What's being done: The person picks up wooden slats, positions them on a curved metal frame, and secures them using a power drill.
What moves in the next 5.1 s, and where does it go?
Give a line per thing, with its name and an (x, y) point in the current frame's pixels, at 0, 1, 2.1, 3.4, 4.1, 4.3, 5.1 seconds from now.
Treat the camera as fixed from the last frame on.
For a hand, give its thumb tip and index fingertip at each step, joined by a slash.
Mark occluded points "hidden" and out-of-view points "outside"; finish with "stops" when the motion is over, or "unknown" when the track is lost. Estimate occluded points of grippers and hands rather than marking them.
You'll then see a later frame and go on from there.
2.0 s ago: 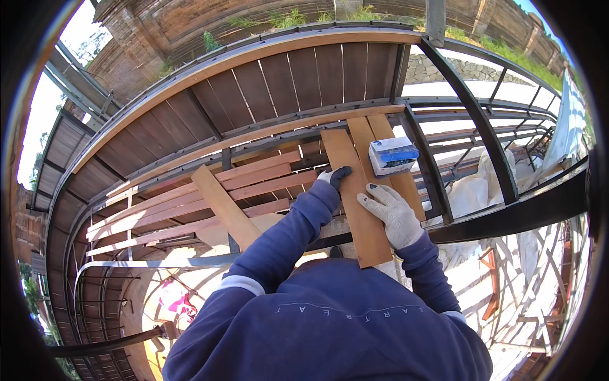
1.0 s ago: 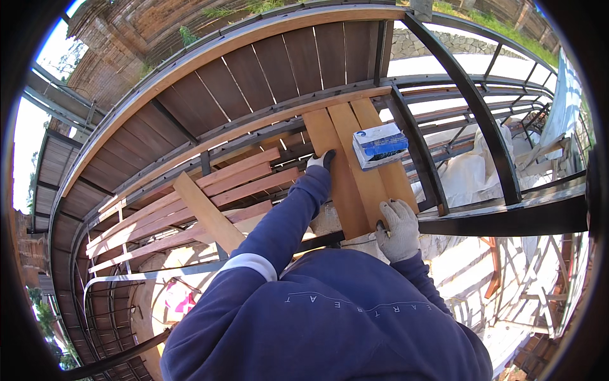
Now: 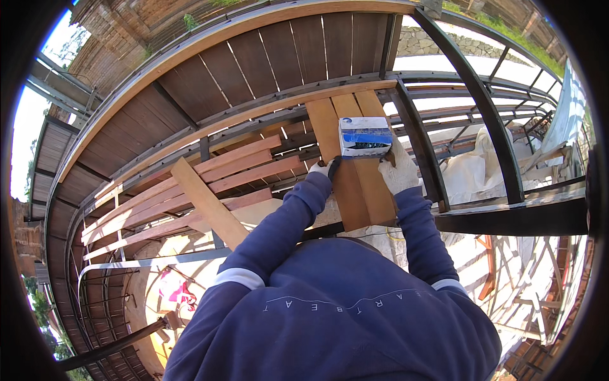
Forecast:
short tan wooden plank: (209, 203) (204, 199) (180, 216) hidden hidden hidden hidden
long reddish wooden slat: (169, 183) (169, 183) (169, 183) (169, 183) (169, 183) (169, 183) (171, 210)
bunch of long reddish wooden slats: (177, 204) (177, 204) (177, 204) (177, 204) (177, 204) (172, 198) (172, 227)
left hand: (335, 157)/(332, 163) (249, 208)/(241, 203) (201, 242)/(203, 232) outside (153, 256)/(149, 247) (141, 229)/(135, 219) (159, 217)/(156, 206)
right hand: (382, 163)/(391, 135) (384, 188)/(386, 165) (236, 253)/(224, 230) (215, 234)/(208, 217) (199, 272)/(188, 250) (204, 267)/(196, 245) (206, 231)/(199, 199)

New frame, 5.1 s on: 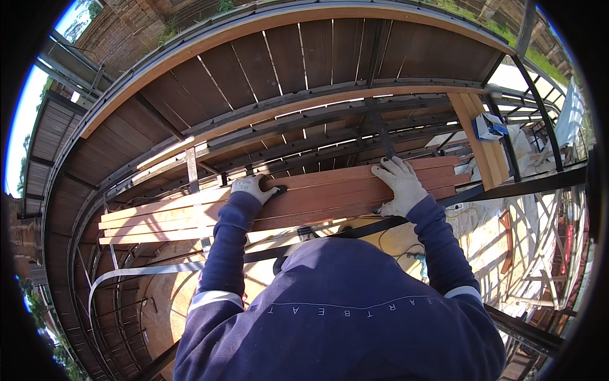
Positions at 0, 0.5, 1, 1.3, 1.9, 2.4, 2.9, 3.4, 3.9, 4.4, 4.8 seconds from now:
long reddish wooden slat: (281, 183) (259, 187) (259, 187) (211, 189) (217, 200) (220, 201) (209, 182) (219, 174) (202, 182) (203, 212) (247, 242)
bunch of long reddish wooden slats: (285, 205) (264, 209) (264, 209) (217, 218) (201, 238) (181, 246) stops
left hand: (277, 190)/(262, 177) (196, 242)/(187, 241) (208, 231)/(211, 235) (191, 222)/(193, 226) (169, 231)/(169, 232) (129, 240)/(118, 249) (129, 211)/(124, 200) (148, 204)/(142, 196) (119, 209)/(118, 202) (129, 233)/(124, 219) (210, 264)/(209, 245)
right hand: (383, 198)/(379, 162) (385, 133)/(383, 134) (386, 137)/(389, 125) (347, 179)/(343, 161) (301, 197)/(307, 185) (216, 214)/(230, 200) (194, 198)/(202, 183) (223, 188)/(226, 163) (227, 192)/(231, 167) (213, 236)/(212, 198) (272, 269)/(278, 256)

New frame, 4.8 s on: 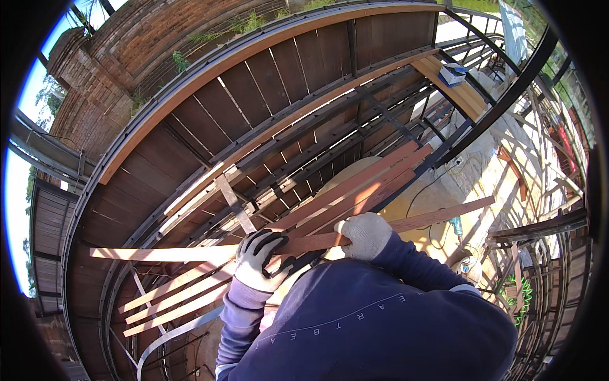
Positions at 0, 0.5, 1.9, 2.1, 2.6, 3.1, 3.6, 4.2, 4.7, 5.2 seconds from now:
long reddish wooden slat: (304, 244) (313, 241) (270, 230) (269, 235) (213, 193) (271, 247) (290, 244) (290, 254) (254, 271) (245, 275)
bunch of long reddish wooden slats: (285, 233) (282, 240) (241, 256) (228, 262) (190, 288) (194, 293) (182, 293) (163, 309) (178, 309) (178, 309)
left hand: (288, 262)/(282, 240) (308, 238)/(297, 204) (240, 273)/(225, 243) (211, 288)/(198, 259) (232, 281)/(218, 248) (192, 309)/(175, 283) (239, 259)/(216, 243) (200, 273)/(192, 261) (155, 316)/(155, 292) (121, 368)/(119, 355)
right hand: (346, 246)/(346, 232) (398, 246)/(396, 233) (364, 261)/(365, 246) (363, 259)/(363, 245) (359, 238)/(355, 221) (362, 249)/(359, 233) (355, 255)/(353, 237) (357, 266)/(356, 249) (288, 289)/(274, 265) (268, 294)/(246, 269)

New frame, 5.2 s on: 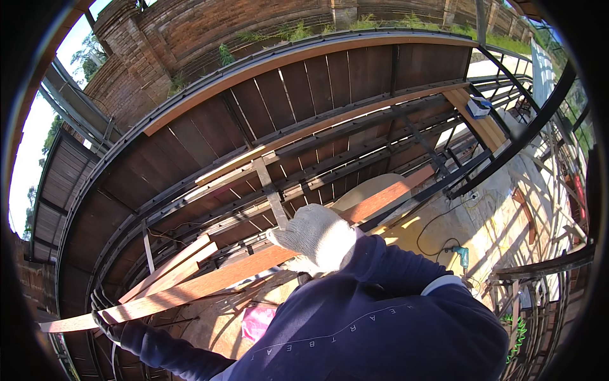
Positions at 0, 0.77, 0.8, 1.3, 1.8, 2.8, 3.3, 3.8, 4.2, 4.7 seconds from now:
long reddish wooden slat: (257, 262) (317, 207) (321, 208) (377, 181) (379, 186) (376, 171) (396, 197) (420, 193) (426, 190) (432, 186)
left hand: (106, 319)/(107, 306) (231, 233)/(237, 227) (238, 229)/(244, 222) (283, 202)/(288, 200) (357, 183)/(362, 181) (379, 178)/(375, 175) (394, 191)/(380, 189) (408, 195)/(401, 199) (417, 194)/(408, 194) (429, 195)/(414, 191)
right hand: (291, 262)/(277, 233) (392, 216)/(408, 205) (399, 220)/(412, 211) (441, 200)/(437, 197) (455, 180)/(447, 175) (464, 153)/(458, 151) (466, 154)/(458, 154) (477, 159)/(465, 158) (481, 157)/(474, 158) (476, 158)/(474, 158)

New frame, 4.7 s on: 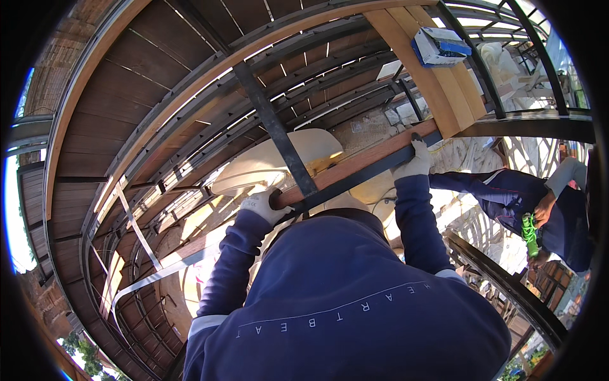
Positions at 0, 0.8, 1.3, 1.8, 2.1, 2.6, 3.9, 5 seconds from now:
long reddish wooden slat: (303, 191) (320, 176) (296, 187) (284, 196) (284, 195) (283, 197) (287, 195) (293, 191)
left hand: (291, 209)/(278, 193) (282, 201)/(273, 189) (288, 200)/(282, 192) (245, 216)/(238, 215) (245, 216)/(240, 214) (247, 220)/(240, 213) (250, 226)/(238, 212) (259, 229)/(237, 213)
right hand: (414, 139)/(414, 134) (410, 140)/(410, 133) (383, 157)/(382, 144) (387, 153)/(390, 145) (388, 151)/(388, 142) (390, 148)/(377, 133) (387, 149)/(376, 135) (382, 149)/(371, 134)

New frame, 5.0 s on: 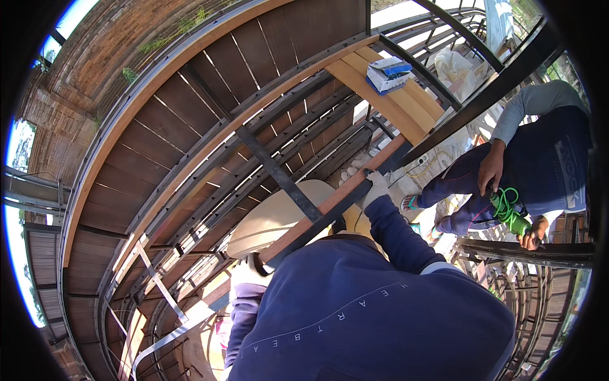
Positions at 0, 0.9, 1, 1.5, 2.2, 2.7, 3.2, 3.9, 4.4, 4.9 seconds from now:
long reddish wooden slat: (303, 226) (302, 225) (301, 226) (299, 229) (296, 232) (295, 234) (295, 233) (293, 234) stops
left hand: (278, 265)/(256, 256) (278, 265)/(256, 259) (278, 266)/(255, 259) (280, 267)/(257, 255) (282, 265)/(259, 258) (282, 266)/(259, 258) (281, 265)/(259, 257) (253, 264)/(245, 268) (250, 264)/(248, 264) (250, 262)/(248, 270)
right hand: (368, 173)/(357, 164) (367, 177)/(356, 164) (366, 177)/(356, 164) (369, 173)/(359, 163) (372, 170)/(361, 162) (372, 168)/(361, 162) (371, 169)/(361, 162) (372, 172)/(363, 165) (364, 189)/(375, 177) (309, 210)/(320, 197)

